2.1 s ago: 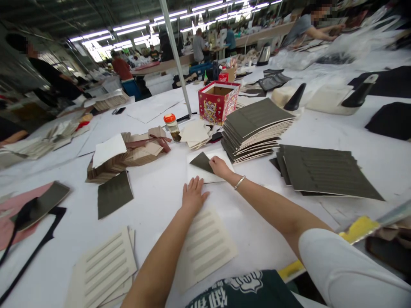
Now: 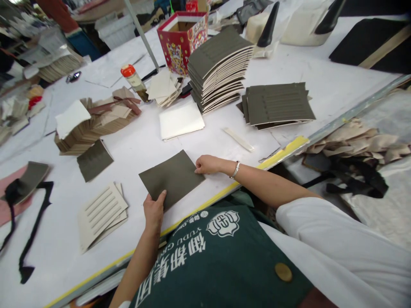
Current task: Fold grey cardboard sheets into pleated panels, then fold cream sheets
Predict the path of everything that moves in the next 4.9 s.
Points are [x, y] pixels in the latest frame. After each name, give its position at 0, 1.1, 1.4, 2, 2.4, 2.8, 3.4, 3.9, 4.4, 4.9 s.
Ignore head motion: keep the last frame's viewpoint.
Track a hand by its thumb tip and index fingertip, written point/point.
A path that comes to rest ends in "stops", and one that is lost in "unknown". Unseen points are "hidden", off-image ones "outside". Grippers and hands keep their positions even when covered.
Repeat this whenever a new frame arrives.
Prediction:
left hand: [164, 191]/[158, 187] [164, 192]/[159, 189] [161, 200]/[156, 194] [162, 203]/[158, 196] [167, 201]/[162, 187] [200, 188]/[201, 180] [199, 185]/[200, 183] [181, 192]/[177, 180] [191, 189]/[189, 176] [193, 191]/[197, 182]

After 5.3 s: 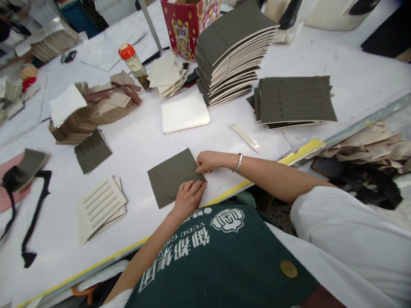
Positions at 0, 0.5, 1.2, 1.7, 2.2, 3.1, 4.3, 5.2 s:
left hand: [201, 193]/[206, 184] [204, 181]/[201, 184] [203, 181]/[200, 181] [203, 182]/[198, 173] [203, 182]/[199, 174] [202, 181]/[198, 170] [186, 210]/[188, 200] [183, 197]/[182, 192]
right hand: [199, 173]/[204, 175] [198, 169]/[202, 173] [196, 163]/[198, 165] [192, 156]/[193, 157] [191, 151]/[192, 154] [182, 149]/[191, 150] [199, 205]/[195, 201] [188, 195]/[184, 193]

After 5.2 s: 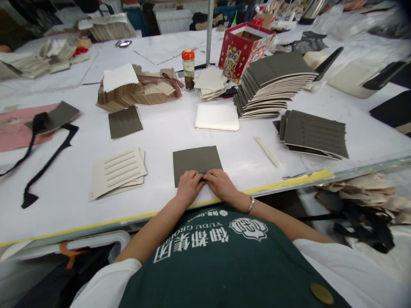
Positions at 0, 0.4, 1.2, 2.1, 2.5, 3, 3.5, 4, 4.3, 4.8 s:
flat white creasing tool: [267, 151] [267, 151] [267, 151] [267, 151] [267, 151] [267, 151] [267, 151] [248, 143] [241, 143] [220, 133]
left hand: [203, 183]/[201, 179] [200, 181]/[199, 179] [201, 172]/[196, 166] [199, 163]/[197, 158] [186, 158]/[185, 156] [190, 158]/[188, 152] [190, 158]/[187, 153] [203, 176]/[190, 160] [199, 173]/[191, 156] [199, 171]/[191, 156]
right hand: [208, 181]/[204, 179] [208, 178]/[207, 178] [203, 175]/[204, 166] [204, 162]/[201, 157] [206, 156]/[205, 154] [212, 154]/[208, 152] [226, 175]/[219, 169] [258, 148]/[257, 144] [237, 135]/[238, 141] [215, 131]/[216, 137]

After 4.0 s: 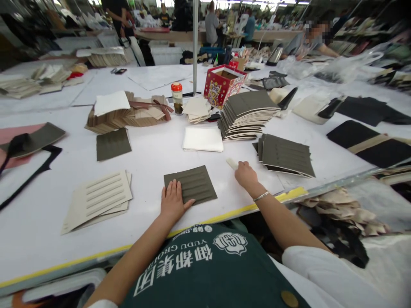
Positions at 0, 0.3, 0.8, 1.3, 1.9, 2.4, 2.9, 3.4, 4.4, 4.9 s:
grey sheet with white backing: [191, 186] [190, 186] [189, 186] [189, 185] [189, 186] [187, 188] [189, 188] [176, 181] stops
flat white creasing tool: [232, 164] [225, 165] [206, 155] [207, 159] [224, 189] [177, 170] [200, 205] [238, 203] [190, 159] [191, 162]
left hand: [191, 198]/[179, 182] [187, 195]/[180, 178] [187, 193]/[180, 178] [187, 193]/[180, 177] [182, 191]/[176, 177] [171, 190]/[172, 179] [170, 191]/[171, 180] [202, 203]/[208, 191] [189, 196]/[186, 182] [188, 197]/[187, 182]
right hand: [241, 169]/[240, 165] [221, 159]/[223, 163] [202, 154]/[203, 159] [202, 159]/[204, 162] [217, 188]/[215, 190] [173, 171]/[177, 175] [194, 206]/[193, 208] [229, 197]/[226, 194] [187, 160]/[186, 163] [188, 162]/[187, 167]

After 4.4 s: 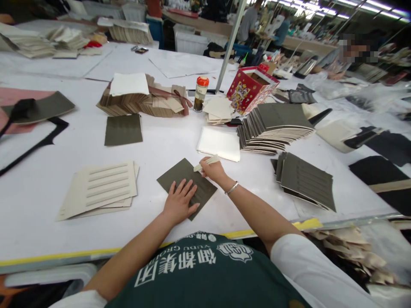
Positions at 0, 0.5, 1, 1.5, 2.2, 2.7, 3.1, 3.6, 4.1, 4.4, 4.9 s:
flat white creasing tool: [206, 163] [207, 167] [217, 180] [218, 187] [204, 181] [205, 183] [205, 183] [202, 191] [192, 184] [197, 186] [195, 195]
left hand: [198, 204]/[197, 187] [197, 204]/[198, 187] [193, 209]/[195, 191] [192, 210]/[195, 191] unknown
right hand: [203, 164]/[200, 166] [204, 167]/[202, 171] [210, 179]/[207, 182] [208, 186]/[207, 190] [198, 183]/[198, 186] [197, 182]/[197, 185] [197, 186]/[197, 189] [195, 191]/[196, 196] [185, 182]/[187, 186] [191, 189]/[190, 193] [185, 196]/[187, 199]

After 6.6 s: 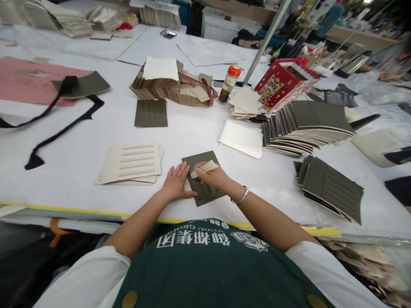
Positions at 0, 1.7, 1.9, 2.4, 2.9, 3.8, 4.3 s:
grey sheet with white backing: [204, 177] outside hidden hidden outside stops
cream ribbed panel: [131, 162] [131, 162] [131, 162] [131, 162] [135, 164] [198, 181] [198, 181]
flat white creasing tool: [204, 169] [293, 230] [338, 224] [305, 203] [284, 189] [272, 181] [272, 181]
left hand: [194, 192]/[189, 167] [253, 165]/[246, 170] [279, 168]/[270, 175] [303, 191]/[298, 167] [159, 175]/[154, 161] [197, 195]/[195, 174] unknown
right hand: [198, 173]/[196, 178] [293, 204]/[288, 209] [355, 212]/[333, 216] unknown

